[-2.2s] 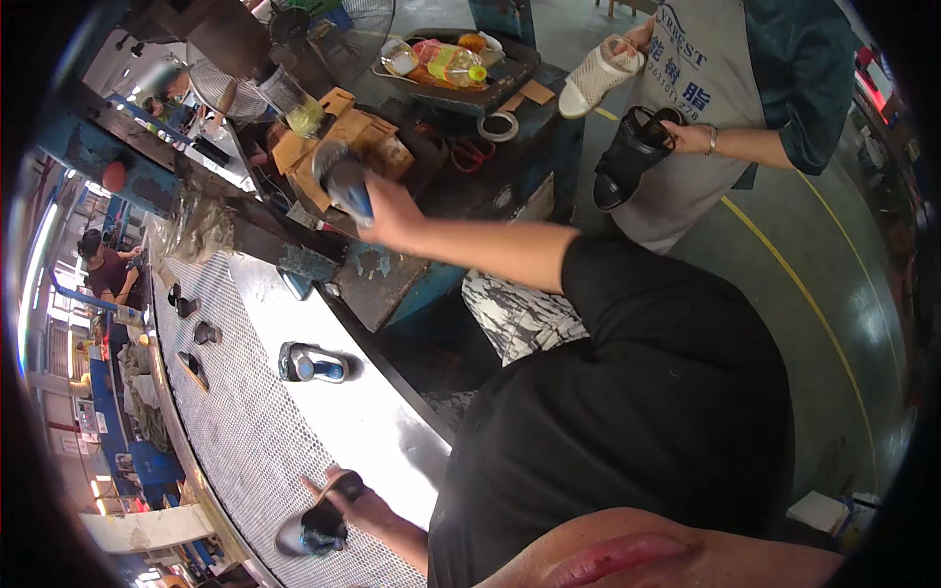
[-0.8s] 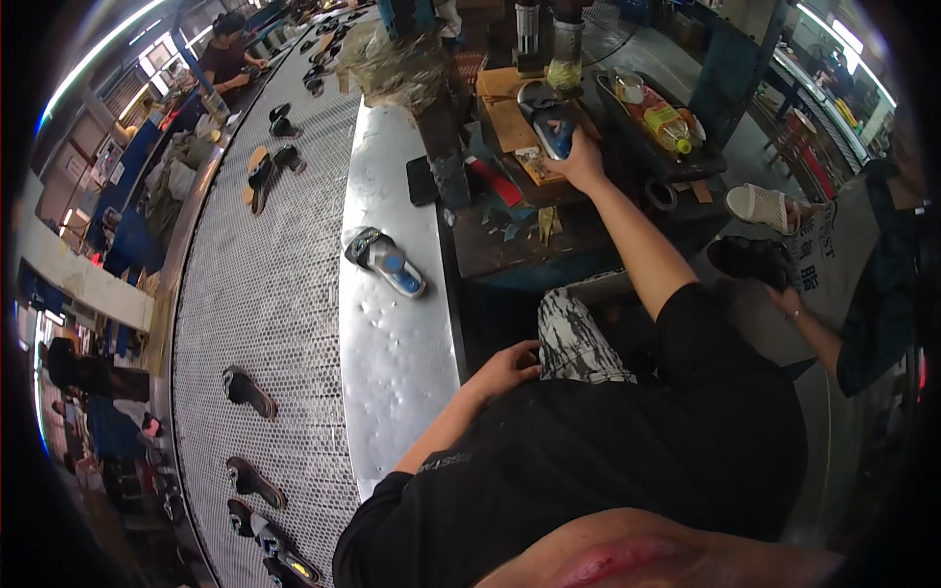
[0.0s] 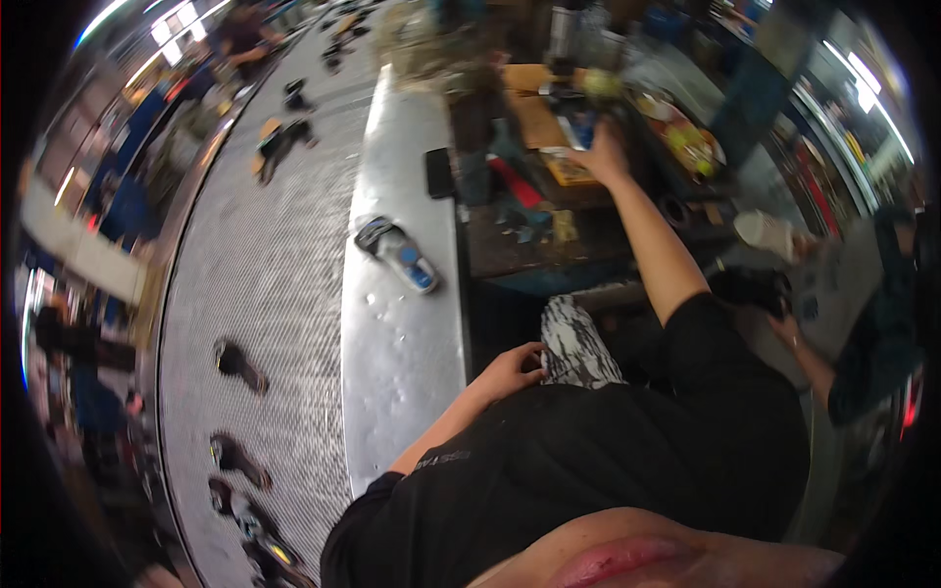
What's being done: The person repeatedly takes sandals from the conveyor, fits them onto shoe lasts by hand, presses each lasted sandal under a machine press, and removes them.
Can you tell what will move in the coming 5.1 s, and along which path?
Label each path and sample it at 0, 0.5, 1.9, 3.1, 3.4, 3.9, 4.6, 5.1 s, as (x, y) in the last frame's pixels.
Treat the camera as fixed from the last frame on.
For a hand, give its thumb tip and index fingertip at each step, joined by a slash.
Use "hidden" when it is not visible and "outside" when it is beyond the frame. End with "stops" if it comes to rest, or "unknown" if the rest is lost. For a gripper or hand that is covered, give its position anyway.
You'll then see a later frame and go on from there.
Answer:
metal shoe last with brown-topped blue peg: (576, 121) (602, 89) (539, 120) (546, 133) (501, 293) (420, 349) (498, 365) (498, 365)
metal shoe last with blue-topped peg: (401, 257) (401, 257) (401, 257) (401, 257) (401, 257) (401, 257) (435, 284) (592, 352)
black slide sandal with heart ornament: (568, 101) (588, 77) (491, 102) (511, 115) (473, 235) (250, 232) stops
black slide sandal with heart ornament: (240, 365) (240, 365) (555, 61) (472, 291) (451, 326) (375, 399) (370, 394) (404, 256)
black slide sandal with heart ornament: (376, 235) (376, 235) (376, 235) (376, 235) (376, 235) (376, 235) (409, 261) (461, 276)
left hand: (546, 374)/(549, 347) (530, 321)/(534, 297) (557, 132)/(556, 93) (497, 348)/(497, 322) (483, 378)/(491, 343) (410, 402)/(397, 389) (422, 405)/(397, 364) (438, 292)/(445, 279)
right hand: (571, 149)/(599, 117) (604, 105)/(616, 92) (505, 154)/(529, 124) (513, 165)/(535, 140) (501, 328)/(518, 294) (475, 365)/(456, 337) (423, 312)/(422, 263) (550, 391)/(556, 349)

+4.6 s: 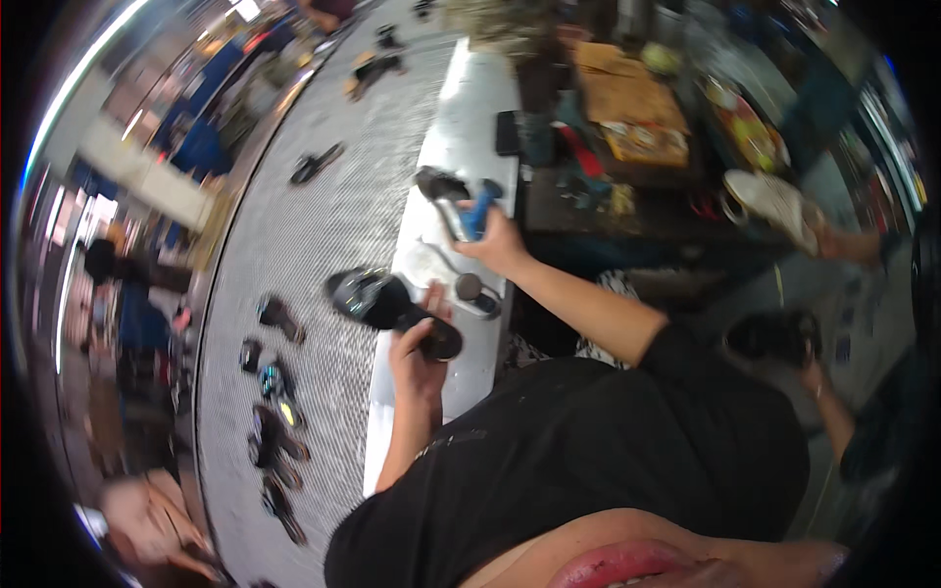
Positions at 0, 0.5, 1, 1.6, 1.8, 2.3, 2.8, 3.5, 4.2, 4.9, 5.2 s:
metal shoe last with blue-topped peg: (462, 213) (564, 259) (713, 341) (724, 323) (746, 266) (700, 117) (713, 96) (655, 94) (596, 252) (679, 105) (688, 115)
white mesh sandal: (776, 209) (776, 209) (776, 209) (764, 162) (633, 238) (616, 311) (660, 270) (559, 242) (474, 205) (667, 87) (674, 98)
black slide sandal with heart ornament: (390, 309) (461, 190) (762, 293) (771, 278) (780, 225) (693, 94) (699, 80) (648, 78) (477, 86) stops
black slide sandal with heart ornament: (440, 187) (421, 175) (393, 156) stops
left hand: (431, 325)/(421, 288) (466, 223)/(479, 217) (700, 188)/(690, 181) (680, 120)/(677, 116) (516, 163)/(562, 165) (549, 331)/(609, 328) (655, 298)/(662, 273) (575, 296)/(580, 270) (469, 232)/(483, 218) (629, 312)/(631, 287) (638, 332)/(643, 308)
right hand: (457, 250)/(465, 206) (550, 336)/(561, 292) (642, 386)/(674, 353) (661, 370)/(693, 342) (691, 319)/(716, 287) (677, 150)/(694, 112) (710, 118)/(730, 100) (640, 127)/(666, 108) (568, 327)/(575, 289) (661, 133)/(686, 111) (667, 141)/(693, 118)

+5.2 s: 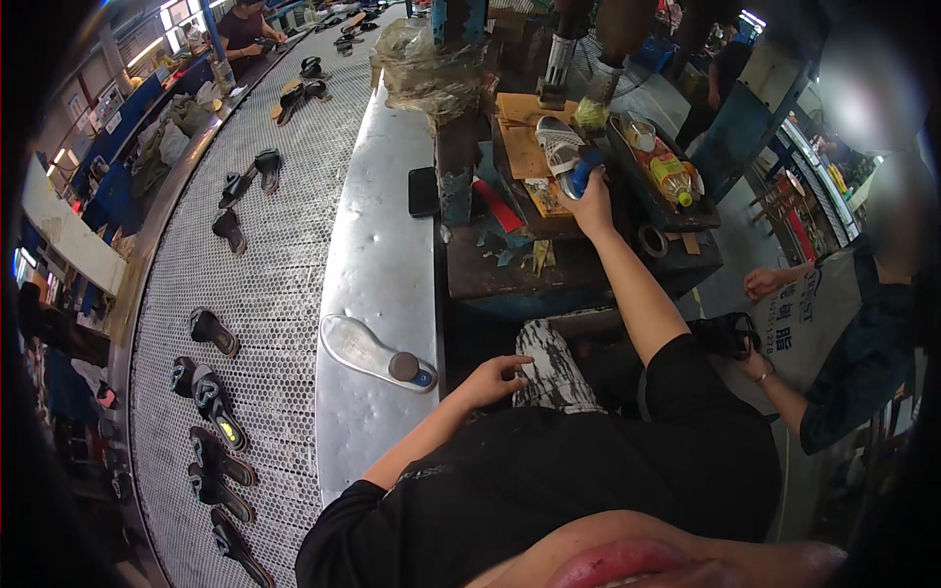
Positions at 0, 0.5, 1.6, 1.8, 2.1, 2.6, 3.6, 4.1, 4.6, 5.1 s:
metal shoe last with blue-topped peg: (570, 162) (570, 161) (561, 176) (558, 210) (527, 335) (491, 359) (526, 345) (570, 346) (486, 386) (566, 230)
white mesh sandal: (559, 144) (559, 143) (550, 162) (544, 190) (457, 267) (572, 271) (818, 208) (818, 208) hidden hidden
black slide sandal with heart ornament: (213, 331) (213, 331) (213, 331) (213, 331) (213, 331) (213, 331) (213, 331) (194, 328) (431, 292) (584, 195)
left hand: (525, 385)/(530, 360) (535, 410)/(540, 385) (535, 406)/(538, 384) (535, 380)/(534, 352) (482, 295)/(478, 276) (555, 314)/(576, 299) (257, 298)/(226, 290) (209, 337)/(197, 336) (322, 327)/(339, 317) (533, 361)/(527, 324)
right hand: (553, 189)/(583, 163) (559, 190)/(592, 161) (551, 197)/(576, 181) (544, 241)/(567, 221) (541, 394)/(557, 363) (489, 406)/(504, 367) (552, 389)/(549, 353) (571, 402)/(586, 362) (543, 442)/(544, 403) (559, 276)/(580, 236)

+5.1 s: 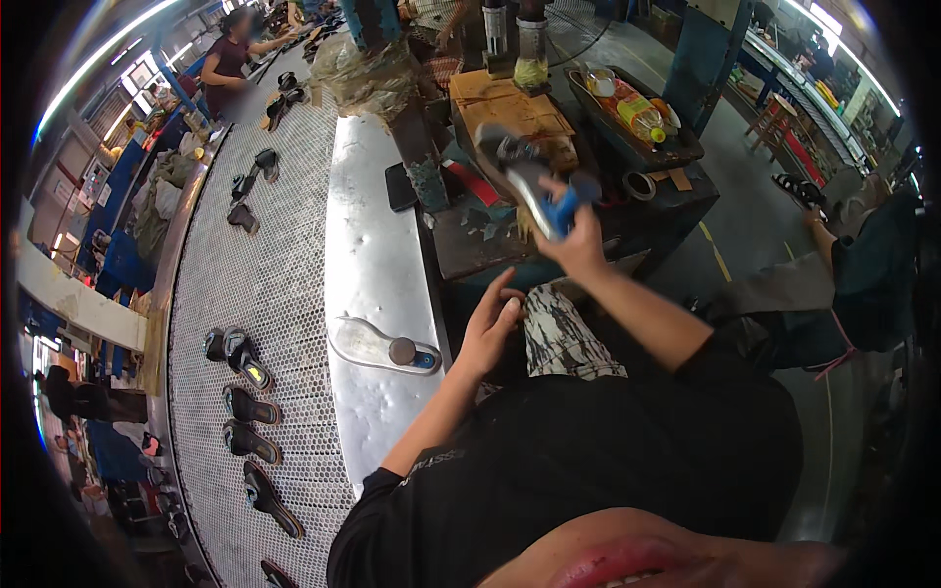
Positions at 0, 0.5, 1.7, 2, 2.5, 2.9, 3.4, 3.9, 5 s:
metal shoe last with blue-topped peg: (535, 187) (531, 117) (527, 105) (542, 109) (542, 123) (453, 266) (468, 266) (534, 271) (522, 83)
black slide sandal with heart ornament: (509, 151) (514, 100) (511, 88) (515, 92) (531, 105) (400, 223) (410, 220) (256, 135) hidden
black slide sandal with heart ornament: (216, 344) (216, 344) (216, 344) (266, 305) (244, 271) (386, 337) (429, 353) (509, 243) (499, 72)
left hand: (515, 305)/(511, 274) (539, 356)/(542, 340) (254, 319)/(250, 321) (264, 326)/(251, 326) (239, 328)/(229, 321) (465, 322)/(460, 292) (458, 341)/(474, 302) (533, 281)/(512, 263) (646, 345)/(614, 228)
right hand: (534, 228)/(548, 191) (525, 155)/(555, 117) (512, 145)/(541, 115) (515, 149)/(542, 113) (501, 158)/(521, 138) (491, 297)/(498, 256) (508, 320)/(516, 281) (540, 343)/(552, 293) (528, 101)/(551, 76)

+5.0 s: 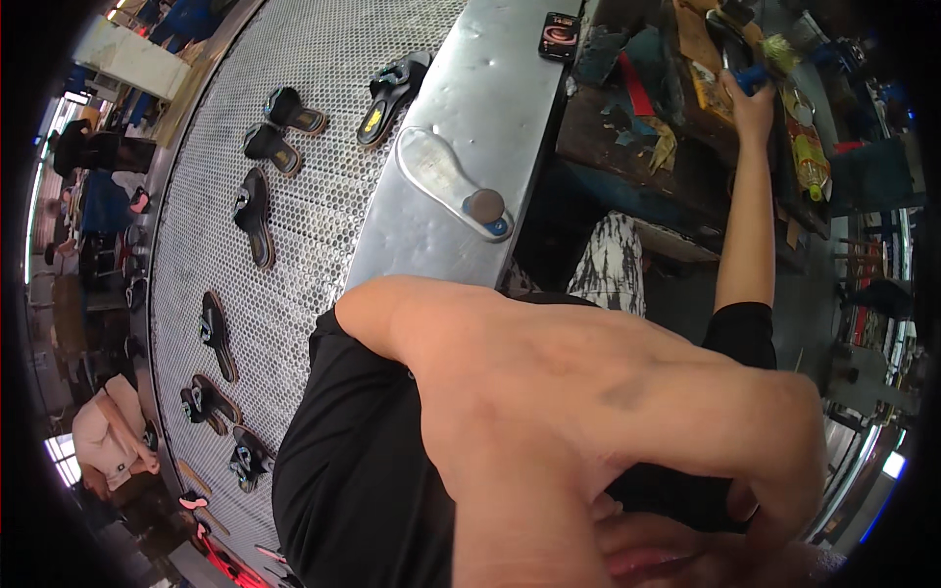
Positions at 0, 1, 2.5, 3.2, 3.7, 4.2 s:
metal shoe last with brown-topped blue peg: (453, 184) (453, 184) (453, 184) (597, 67) (632, 149) (740, 187)
metal shoe last with blue-topped peg: (738, 59) (707, 93) outside (710, 25) (710, 25) (696, 69)
black slide sandal with heart ornament: (728, 32) (702, 70) outside (705, 14) (705, 14) (695, 50)
black slide sandal with heart ornament: (272, 147) (265, 145) outside stops
black slide sandal with heart ornament: (294, 110) (294, 110) outside (537, 52) (637, 116) (742, 166)
left hand: (626, 399)/(702, 301) (256, 161)/(260, 154) outside (560, 63)/(551, 57) (642, 139)/(649, 145) (717, 108)/(713, 77)
right hand: (731, 76)/(766, 79) (663, 101)/(694, 96) outside (610, 84)/(608, 78) (654, 181)/(665, 164) (717, 207)/(741, 194)

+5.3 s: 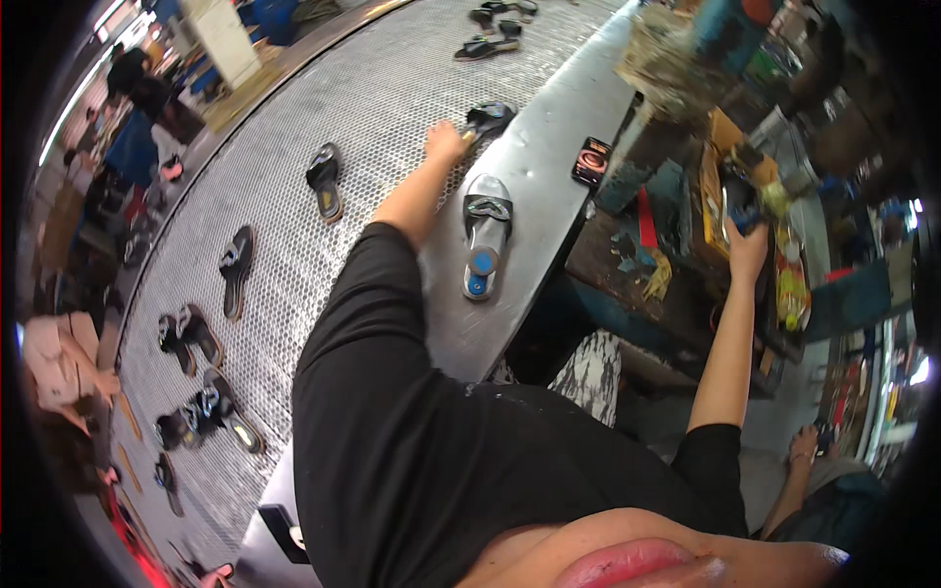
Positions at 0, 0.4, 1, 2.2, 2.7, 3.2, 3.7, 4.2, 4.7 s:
metal shoe last with brown-topped blue peg: (741, 203) (725, 197) (495, 287) (714, 204) (696, 212) (511, 340) (737, 284) (765, 268) (765, 268)
black slide sandal with yellow label: (482, 125) (423, 91) (441, 169) (710, 182) (696, 186) (435, 103) stops
black slide sandal with heart ornament: (735, 179) (724, 174) (393, 43) stops
black slide sandal with heart ornament: (325, 179) (325, 179) (325, 179) (296, 167) (271, 186) (415, 192) (754, 272) (776, 252) (776, 252)
left hand: (470, 138)/(446, 121) (421, 126)/(427, 118) (446, 183)/(468, 184) (313, 192)/(297, 171) (302, 220)/(308, 192) (409, 207)/(445, 214) (581, 389)/(589, 367) (510, 379)/(525, 356) (545, 398)/(558, 370)
right hand: (724, 215)/(747, 212) (705, 214)/(730, 215) (510, 373)/(535, 342) (696, 212)/(720, 216) (658, 216)/(696, 212) (500, 405)/(525, 373) (681, 277)/(719, 259) (673, 262)/(730, 255) (767, 500)/(795, 526)

